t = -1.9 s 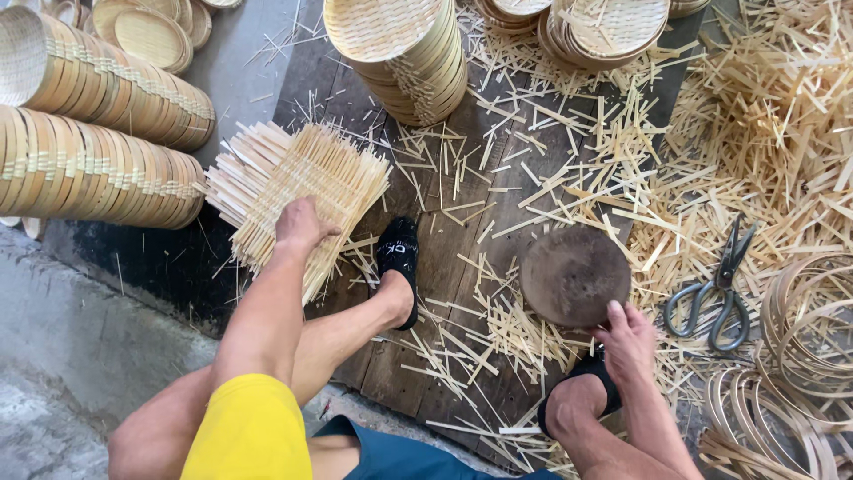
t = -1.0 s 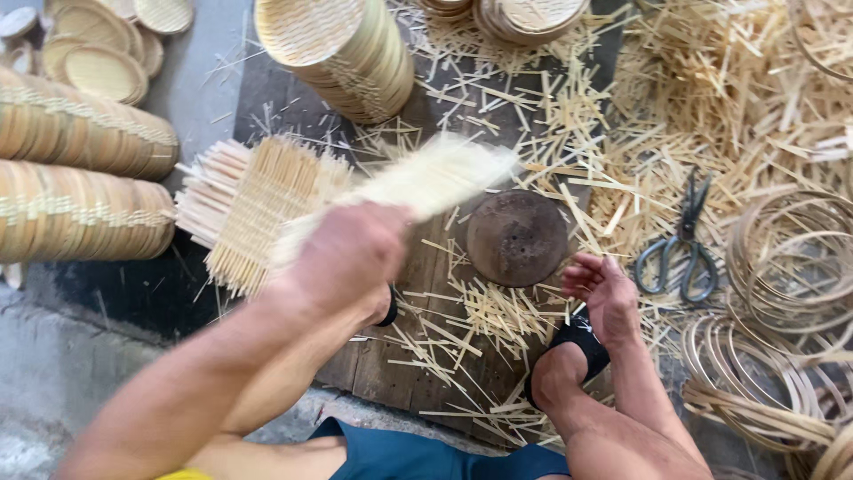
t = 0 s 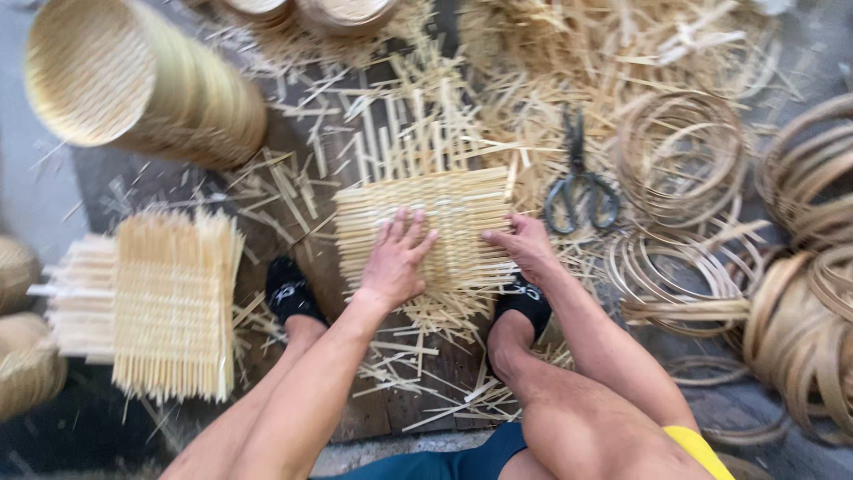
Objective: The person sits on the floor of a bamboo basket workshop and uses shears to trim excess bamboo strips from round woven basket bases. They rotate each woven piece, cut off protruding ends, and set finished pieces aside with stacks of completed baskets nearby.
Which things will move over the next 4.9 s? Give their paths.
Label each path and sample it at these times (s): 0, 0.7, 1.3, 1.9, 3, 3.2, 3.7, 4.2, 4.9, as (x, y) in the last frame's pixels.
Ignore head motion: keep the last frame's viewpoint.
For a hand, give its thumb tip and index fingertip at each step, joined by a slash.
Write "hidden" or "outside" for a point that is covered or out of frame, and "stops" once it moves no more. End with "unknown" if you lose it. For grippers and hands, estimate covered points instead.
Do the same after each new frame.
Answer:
thin bamboo hoop: hidden (676, 169) (460, 177) (458, 242) (435, 222) (433, 219) (440, 224) (439, 231) (440, 238)
left hand: (420, 283)/(436, 231) (451, 239)/(429, 203) (364, 189)/(383, 192) (389, 179)/(381, 210) (387, 225)/(378, 217) (387, 223)/(379, 218) (390, 227)/(383, 220) (412, 189)/(405, 181) (426, 188)/(431, 192)
right hand: (486, 231)/(489, 222) (625, 195)/(616, 194) (572, 144)/(537, 179) (501, 156)/(530, 198) (481, 205)/(485, 192) (480, 204)/(485, 192) (484, 209)/(489, 198) (440, 254)/(440, 208) (440, 192)/(436, 182)

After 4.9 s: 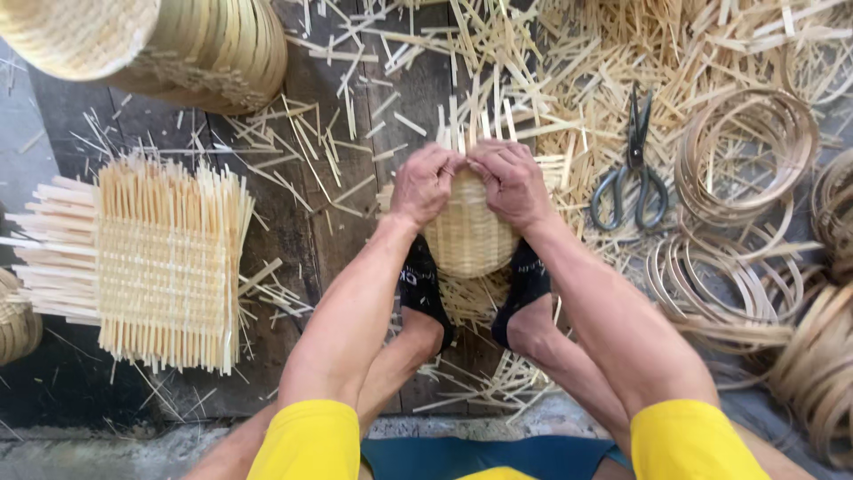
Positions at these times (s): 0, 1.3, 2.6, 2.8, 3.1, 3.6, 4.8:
woven bamboo mat, formed into a round tray: (469, 213) (482, 189) (461, 222) (463, 221) (464, 217) stops
large metal shears: (632, 167) (632, 167) (550, 206) (528, 199) (542, 197) (526, 194) (538, 192)
left hand: (460, 160)/(462, 164) (481, 195)/(480, 202) (483, 248)/(442, 182) (491, 230)/(446, 187) (484, 243)/(467, 194) (460, 254)/(480, 197) (489, 234)/(467, 177)
right hand: (477, 168)/(473, 156) (696, 179)/(707, 204) (549, 225)/(581, 199) (540, 214)/(562, 196) (552, 207)/(574, 193) (542, 198)/(560, 186) (551, 205)/(577, 182)

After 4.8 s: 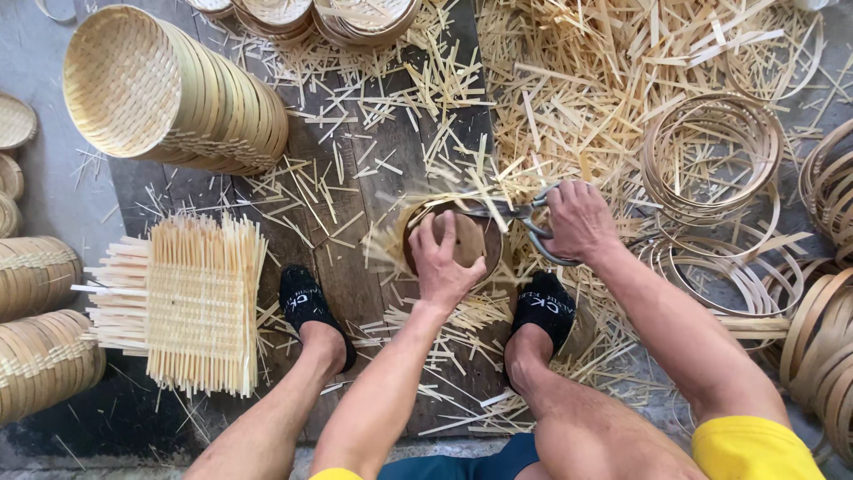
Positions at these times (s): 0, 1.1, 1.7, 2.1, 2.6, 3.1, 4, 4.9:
large metal shears: (524, 215) (536, 212) (524, 205) (527, 206) (519, 205) (621, 245) (570, 162) (575, 185)
left hand: (481, 259)/(451, 207) (478, 263)/(440, 209) (479, 262)/(458, 205) (463, 277)/(472, 219) (470, 275)/(471, 214) (460, 281)/(471, 221) (456, 237)/(432, 197) (464, 195)/(460, 195)
right hand: (542, 227)/(564, 203) (548, 213)/(568, 207) (536, 212)/(555, 199) (534, 219)/(558, 196) (537, 217)/(557, 196) (613, 268)/(632, 262) (551, 179)/(584, 190) (503, 224)/(507, 223)

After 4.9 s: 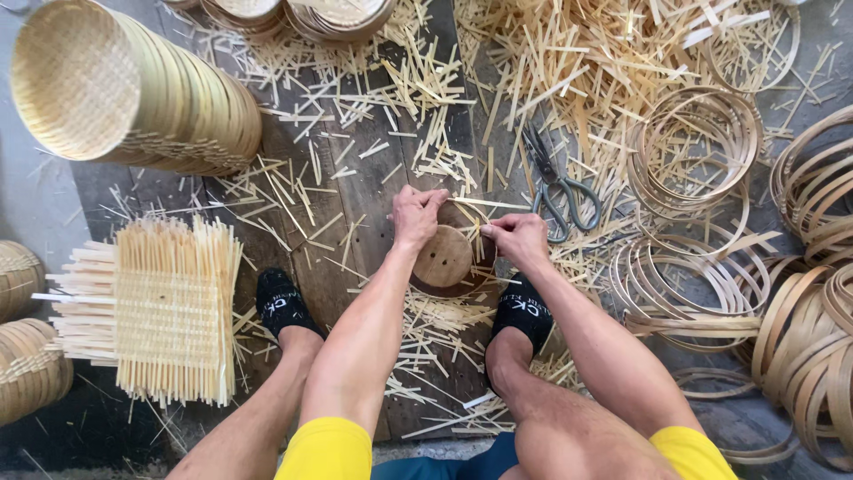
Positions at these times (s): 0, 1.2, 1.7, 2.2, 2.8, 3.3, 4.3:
woven bamboo mat, formed into a round tray: hidden hidden (441, 216) (444, 214) (373, 211) (440, 231) (448, 221)
thin bamboo hoop: (446, 247) (446, 235) (444, 220) (449, 223) (372, 213) (439, 232) (448, 222)
round dark wooden mold: (445, 251) (445, 237) (452, 231) (458, 233) (447, 232) hidden hidden
left hand: (447, 193)/(443, 193) (431, 269)/(434, 265) (418, 259)/(412, 234) (411, 216)/(419, 207) (291, 208)/(325, 195) (385, 191)/(400, 193) (394, 254)/(386, 241)
right hand: (486, 223)/(489, 221) (486, 256)/(488, 257) (467, 251)/(490, 218) (456, 259)/(476, 223) (482, 234)/(469, 243) (495, 235)/(495, 227) (489, 255)/(496, 256)

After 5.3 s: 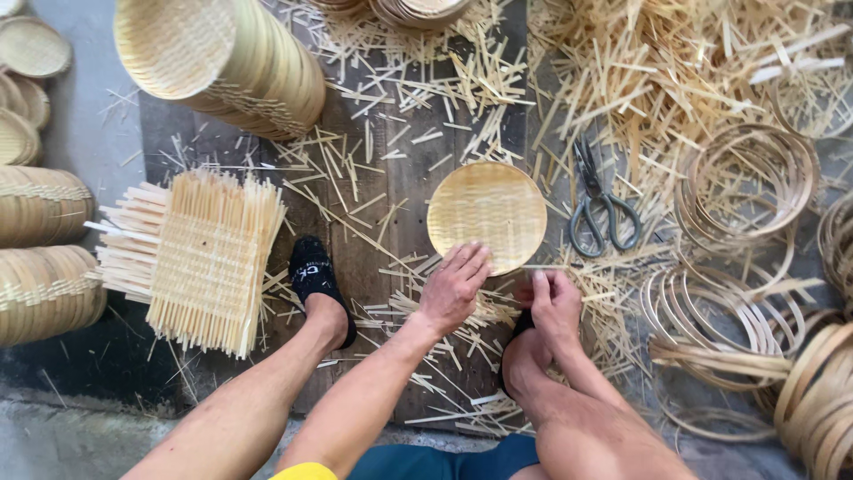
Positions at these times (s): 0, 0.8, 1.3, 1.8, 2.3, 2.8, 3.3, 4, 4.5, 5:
woven bamboo mat, formed into a round tray: (486, 219) (188, 18) (198, 23) (202, 34) (202, 34) (202, 34) (202, 34) hidden hidden hidden
thin bamboo hoop: (486, 219) (188, 18) (198, 23) (202, 34) (202, 34) (202, 34) (202, 34) hidden hidden hidden
square woven bamboo mat: (213, 261) (213, 261) (213, 261) (211, 254) (201, 253) (245, 245) (162, 252) (502, 228) (490, 224) (490, 226)
left hand: (472, 280)/(490, 261) (219, 73)/(234, 67) (222, 81)/(239, 80) (284, 258)/(219, 220) (223, 249)/(228, 259) (305, 270)/(254, 242) (179, 234)/(177, 240) (471, 293)/(492, 267) (478, 284)/(496, 236) (471, 279)/(501, 229)
right hand: (538, 273)/(532, 278) (533, 280)/(537, 286) (532, 282)/(536, 287) (534, 279)/(538, 284) (536, 275)/(539, 281) (534, 274)/(539, 281) (534, 272)/(537, 278) (539, 241)/(546, 222) (544, 233)/(550, 219) (543, 234)/(542, 224)

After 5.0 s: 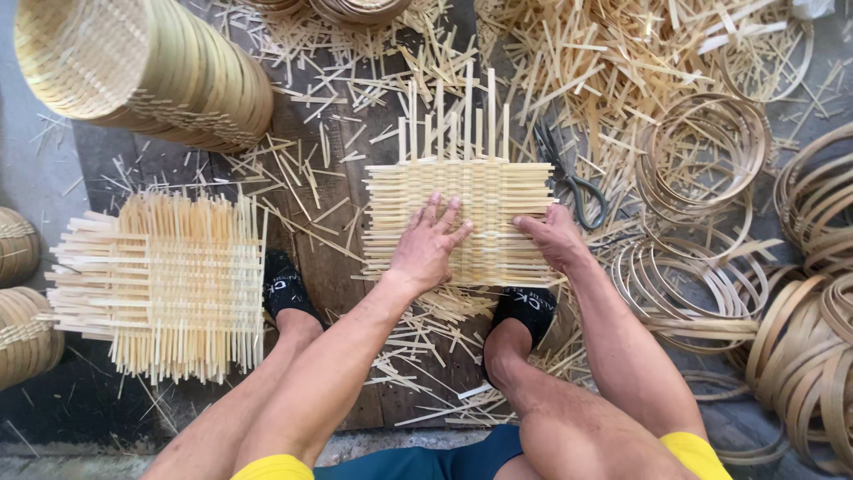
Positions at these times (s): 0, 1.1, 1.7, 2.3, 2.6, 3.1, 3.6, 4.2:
thin bamboo hoop: hidden (701, 160) (498, 214) (472, 256) (457, 230) (454, 199) (459, 213) (459, 210)
left hand: (447, 274)/(472, 221) (449, 281)/(460, 220) (397, 164)/(413, 169) (397, 164)/(392, 201) (365, 171)/(388, 194) (384, 192)/(384, 188) (406, 215)/(403, 206) (406, 211)/(401, 202)
right hand: (514, 222)/(512, 211) (691, 180)/(686, 191) (630, 187)/(641, 117) (543, 163)/(556, 211) (552, 159)/(533, 198) (518, 191)/(523, 182) (513, 204)/(517, 192) (511, 203)/(519, 193)

